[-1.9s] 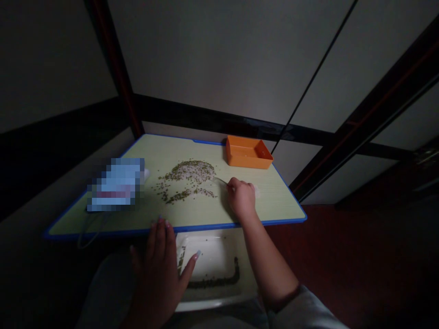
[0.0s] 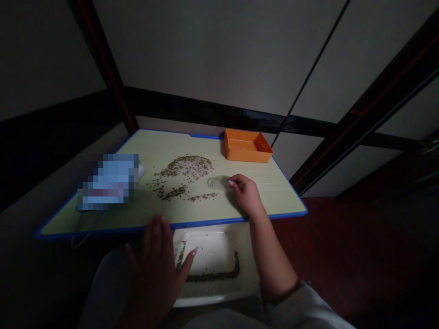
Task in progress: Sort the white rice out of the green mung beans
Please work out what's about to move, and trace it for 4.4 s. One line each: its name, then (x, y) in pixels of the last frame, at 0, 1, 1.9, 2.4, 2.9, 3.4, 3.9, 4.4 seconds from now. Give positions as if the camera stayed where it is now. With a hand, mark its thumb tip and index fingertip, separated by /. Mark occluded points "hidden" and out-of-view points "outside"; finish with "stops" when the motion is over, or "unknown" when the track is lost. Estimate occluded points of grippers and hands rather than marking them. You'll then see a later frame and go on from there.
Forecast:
clear plastic protractor: (219, 183) (225, 185) (221, 187) (221, 186) (217, 187) (225, 178) (210, 189) (213, 189)
right hand: (231, 183)/(227, 183) (241, 183)/(230, 174) (234, 183)/(225, 178) (233, 182)/(226, 178) (230, 184)/(228, 184) (234, 180)/(233, 182) (220, 187)/(219, 189) (225, 185)/(221, 187)

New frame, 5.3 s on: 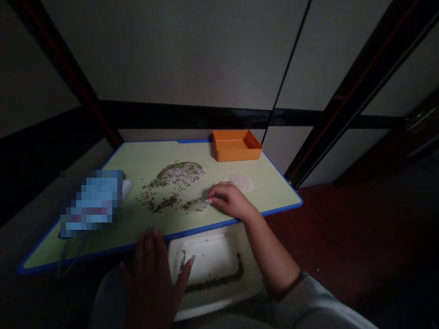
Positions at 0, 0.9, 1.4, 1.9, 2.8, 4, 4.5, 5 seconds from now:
right hand: (207, 201)/(209, 202) (210, 198)/(209, 195) (213, 195)/(211, 196) (212, 198)/(212, 198) (213, 197)/(212, 198) (213, 199)/(213, 199) stops

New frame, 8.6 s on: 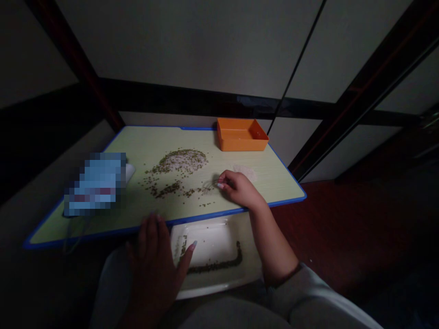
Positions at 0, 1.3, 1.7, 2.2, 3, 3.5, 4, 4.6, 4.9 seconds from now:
clear plastic protractor: (211, 187) (207, 190) (208, 188) (206, 190) (206, 192) (206, 195) (204, 200) stops
right hand: (221, 186)/(220, 186) (216, 187)/(215, 187) (217, 185)/(216, 185) (215, 186)/(214, 187) (215, 188)/(213, 188) (214, 191)/(212, 189) (212, 199)/(211, 194) (210, 202)/(207, 196) (211, 203)/(206, 196)

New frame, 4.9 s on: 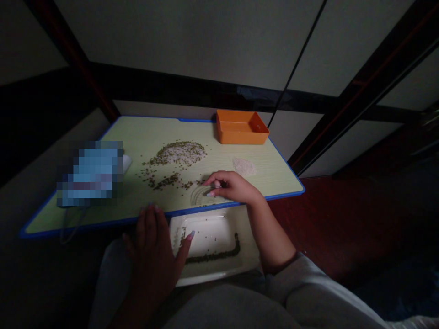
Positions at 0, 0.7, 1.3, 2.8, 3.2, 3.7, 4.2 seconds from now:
clear plastic protractor: (202, 195) (198, 192) (199, 179) stops
right hand: (209, 195)/(204, 189) (206, 193)/(202, 186) (209, 180)/(207, 173) (209, 181)/(207, 175) stops

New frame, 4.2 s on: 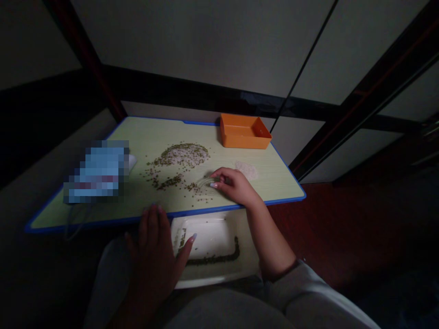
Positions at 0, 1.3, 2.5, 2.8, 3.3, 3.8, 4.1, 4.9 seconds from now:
clear plastic protractor: (204, 184) (205, 188) (215, 187) (217, 182) (214, 183) (213, 191) (216, 191) (212, 196)
right hand: (211, 186)/(210, 180) (212, 188)/(210, 184) (220, 177)/(214, 180) (223, 174)/(216, 176) (220, 175)/(214, 177) (216, 181)/(211, 185) (219, 180)/(213, 184) (213, 185)/(211, 187)

